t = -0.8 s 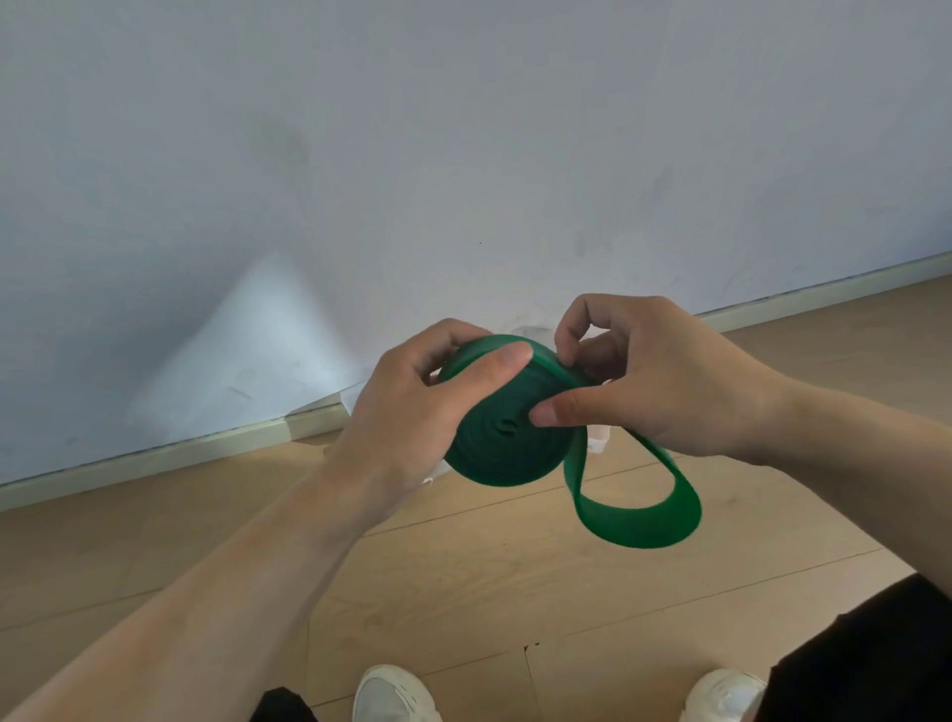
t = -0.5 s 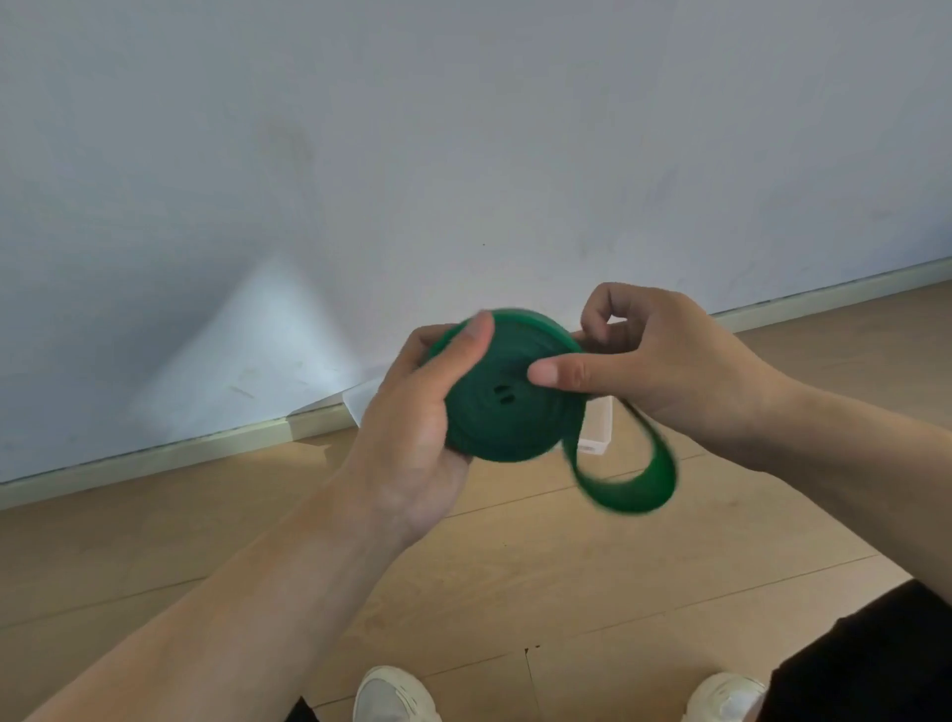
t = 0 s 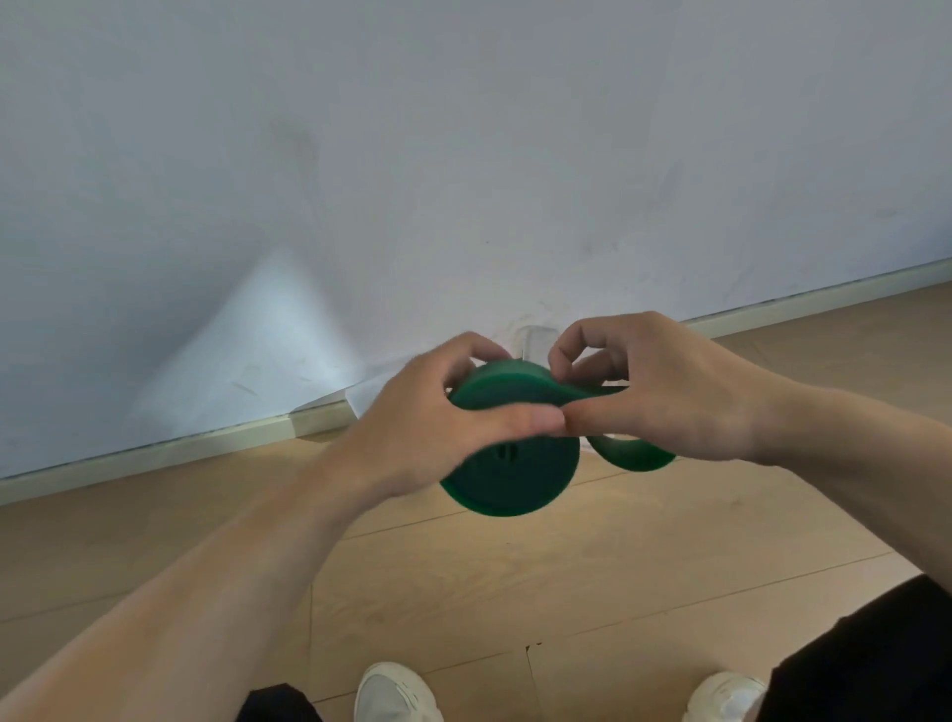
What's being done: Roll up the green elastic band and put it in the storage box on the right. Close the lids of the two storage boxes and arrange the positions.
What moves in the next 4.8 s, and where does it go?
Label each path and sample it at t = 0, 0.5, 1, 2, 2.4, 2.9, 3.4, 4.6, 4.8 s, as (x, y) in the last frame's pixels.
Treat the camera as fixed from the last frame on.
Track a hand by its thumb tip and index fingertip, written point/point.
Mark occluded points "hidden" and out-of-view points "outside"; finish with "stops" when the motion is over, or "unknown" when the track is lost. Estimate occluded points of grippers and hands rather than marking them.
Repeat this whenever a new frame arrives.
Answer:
green elastic band: (510, 444) (506, 412) (489, 378) (557, 332) (554, 407) (550, 433) (557, 434) hidden hidden
clear storage box with white and pink lid: (538, 348) (538, 348) (538, 348) (538, 348) (556, 365) (554, 392) (554, 392) (553, 385) (544, 386)
translucent storage box holding black band: (367, 395) (367, 395) (367, 395) (367, 395) (367, 395) (367, 395) (367, 395) (367, 395) (439, 353)
left hand: (572, 413)/(528, 376) (525, 364)/(525, 361) (487, 323)/(506, 335) (524, 363)/(521, 362) (524, 436)/(529, 411) (547, 462)/(547, 464) (547, 463)/(546, 465) (526, 406)/(514, 380) (437, 369)/(424, 344)
right hand: (539, 421)/(558, 393) (594, 355)/(584, 326) (542, 326)/(566, 337) (559, 373)/(562, 282) (548, 428)/(566, 394) (542, 465)/(563, 421) (582, 340)/(593, 347) (572, 387)/(594, 385) (561, 374)/(566, 349)

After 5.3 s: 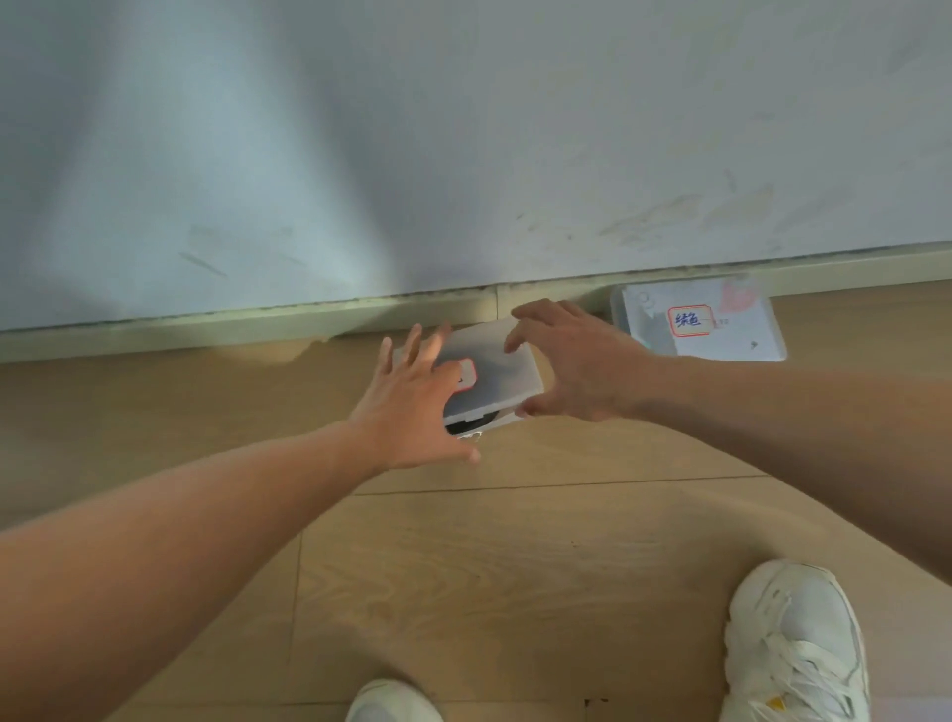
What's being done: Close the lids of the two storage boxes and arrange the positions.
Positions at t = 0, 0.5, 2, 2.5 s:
translucent storage box holding black band: (479, 380) (543, 381) (552, 368) (553, 353)
left hand: (480, 462)/(461, 401) (557, 443)/(552, 362) (542, 421)/(532, 402) (543, 404)/(521, 370)
right hand: (515, 409)/(505, 343) (556, 439)/(549, 353) (550, 407)/(543, 378) (612, 357)/(627, 345)

